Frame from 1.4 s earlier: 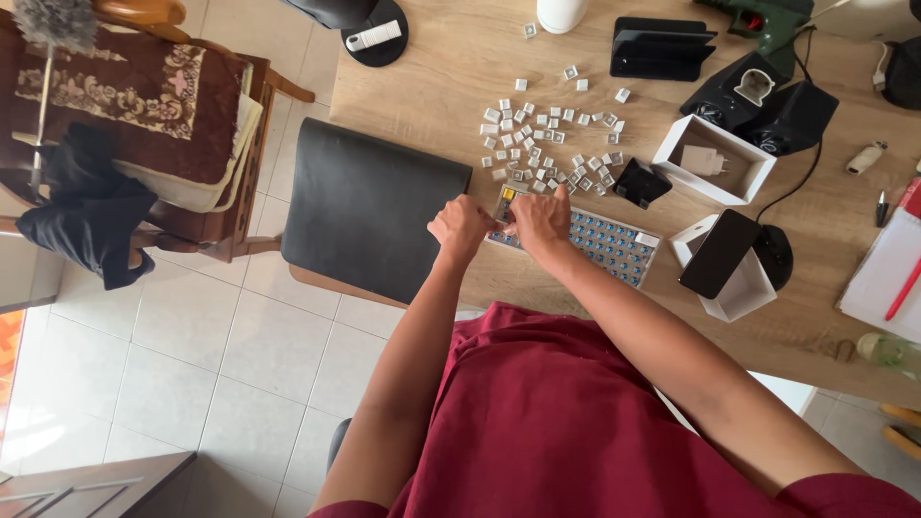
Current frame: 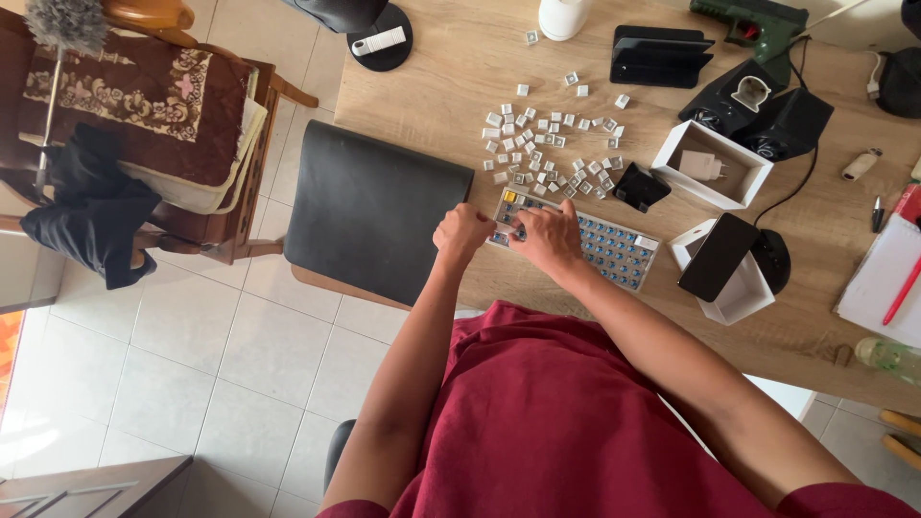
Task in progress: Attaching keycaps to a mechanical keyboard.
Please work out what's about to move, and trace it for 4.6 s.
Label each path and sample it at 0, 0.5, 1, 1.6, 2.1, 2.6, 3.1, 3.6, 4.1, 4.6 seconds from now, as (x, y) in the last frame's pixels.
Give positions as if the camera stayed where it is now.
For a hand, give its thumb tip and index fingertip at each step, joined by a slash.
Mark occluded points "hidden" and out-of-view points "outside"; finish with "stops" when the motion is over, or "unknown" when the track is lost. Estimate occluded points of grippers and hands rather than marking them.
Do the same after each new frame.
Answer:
wide white keycap: hidden hidden hidden (495, 163) (508, 225) stops
left hand: (491, 228)/(485, 224) (476, 145)/(480, 135) (485, 141)/(479, 134) (492, 173)/(490, 160) (505, 234)/(506, 219) (506, 228)/(501, 219) (505, 225)/(495, 224) stops
right hand: (511, 235)/(519, 228) (525, 235)/(531, 237) (530, 233)/(538, 236) (528, 226)/(535, 224) (516, 237)/(524, 221) (519, 231)/(528, 225) (517, 230)/(523, 227) (515, 221)/(524, 224) stops

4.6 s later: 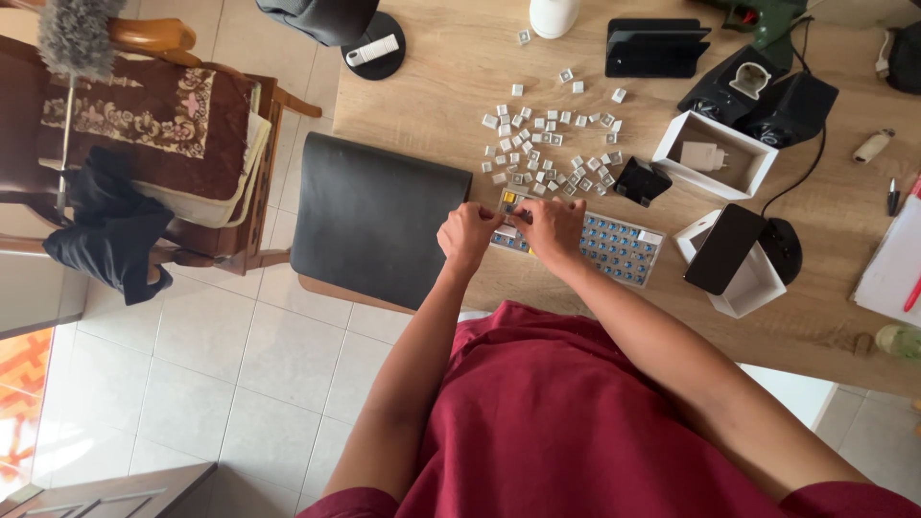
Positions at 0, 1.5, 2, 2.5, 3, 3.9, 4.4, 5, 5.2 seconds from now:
medium white keycap: hidden (486, 151) (494, 179) (504, 209) stops
left hand: (501, 216)/(489, 217) (492, 167)/(494, 150) (495, 183)/(495, 174) (505, 216)/(505, 204) (506, 214)/(504, 206) (512, 211)/(499, 205) stops
right hand: (510, 218)/(517, 217) (522, 264)/(538, 195) stops

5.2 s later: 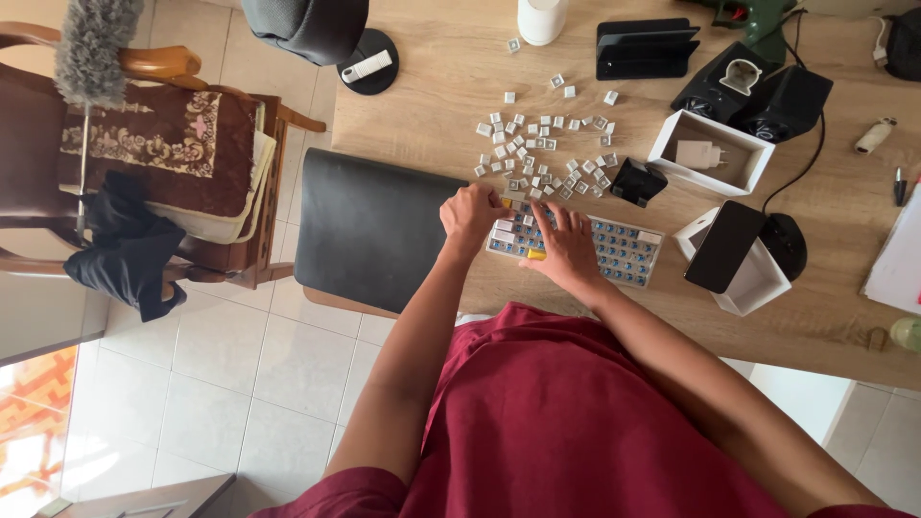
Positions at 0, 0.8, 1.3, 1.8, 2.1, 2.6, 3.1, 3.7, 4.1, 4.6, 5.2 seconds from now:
left hand: (513, 215)/(496, 210) (510, 215)/(496, 213) (507, 213)/(495, 211) (507, 214)/(497, 210) (510, 218)/(494, 213) (507, 215)/(494, 206) (507, 217)/(493, 208) (504, 212)/(492, 211) (504, 215)/(491, 213) (484, 158)/(478, 156) (477, 148)/(475, 126)
right hand: (523, 267)/(534, 200) (522, 267)/(535, 200) (523, 268)/(536, 200) (522, 266)/(534, 200) (521, 267)/(534, 199) (523, 266)/(534, 199) (524, 266)/(534, 199) (522, 265)/(534, 198) (522, 267)/(534, 199) (521, 269)/(533, 201) (525, 182)/(527, 175)

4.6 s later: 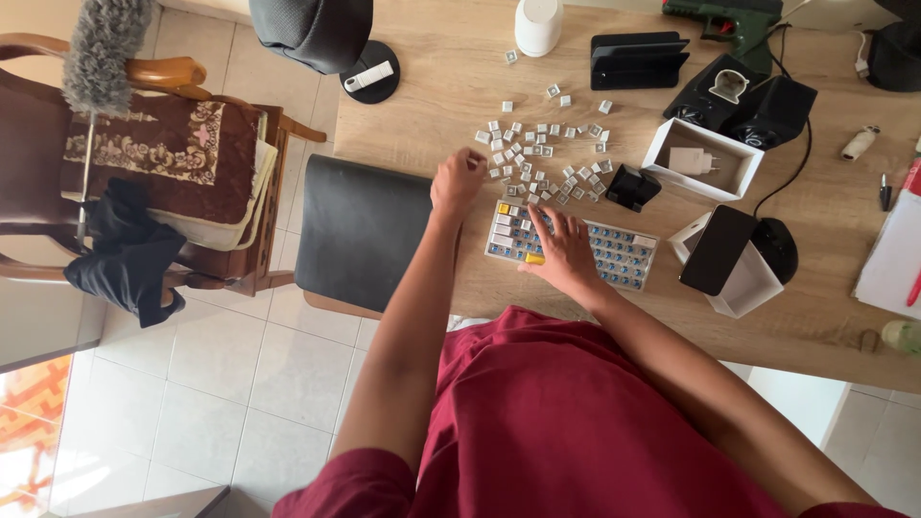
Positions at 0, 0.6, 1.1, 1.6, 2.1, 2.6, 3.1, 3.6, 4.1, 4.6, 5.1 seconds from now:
white keycap: (482, 137) (475, 139) (481, 149) (473, 155) (471, 157) (469, 158) (483, 165) (548, 209) (617, 255) (613, 263) (630, 263)
small white keycap: hidden hidden (494, 126) (495, 131) (506, 123) (507, 123) (551, 162) (596, 221) (640, 261) (657, 278) (646, 276)
left hand: (485, 163)/(479, 161) (478, 153)/(476, 131) (485, 157)/(480, 142) (480, 164)/(476, 146) (478, 162)/(474, 148) (475, 164)/(469, 148) (488, 179)/(488, 159) (571, 210)/(575, 193) (626, 266)/(634, 252) (617, 272)/(621, 259) (638, 270)/(632, 265)
right hand: (522, 272)/(533, 204) (526, 186)/(528, 179) (507, 125)/(497, 114) (502, 126)/(489, 121) (507, 130)/(505, 120) (509, 129)/(505, 120) (547, 170)/(547, 156) (594, 228)/(604, 210) (643, 270)/(660, 248) (655, 285)/(661, 274) (641, 281)/(647, 270)

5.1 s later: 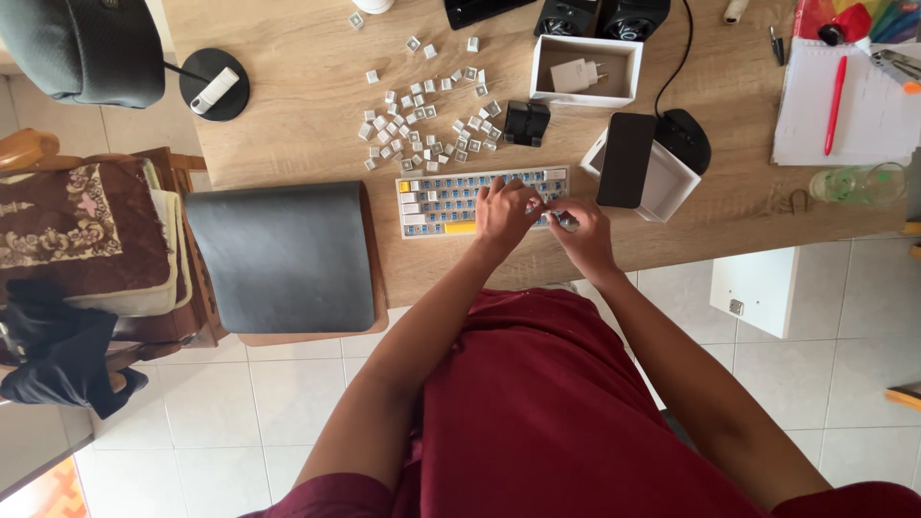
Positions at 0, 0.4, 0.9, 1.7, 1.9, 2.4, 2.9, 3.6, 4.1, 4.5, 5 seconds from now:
right hand: (548, 219)/(549, 206) (547, 215)/(550, 206) (551, 210)/(550, 204) (547, 206)/(571, 193) stops

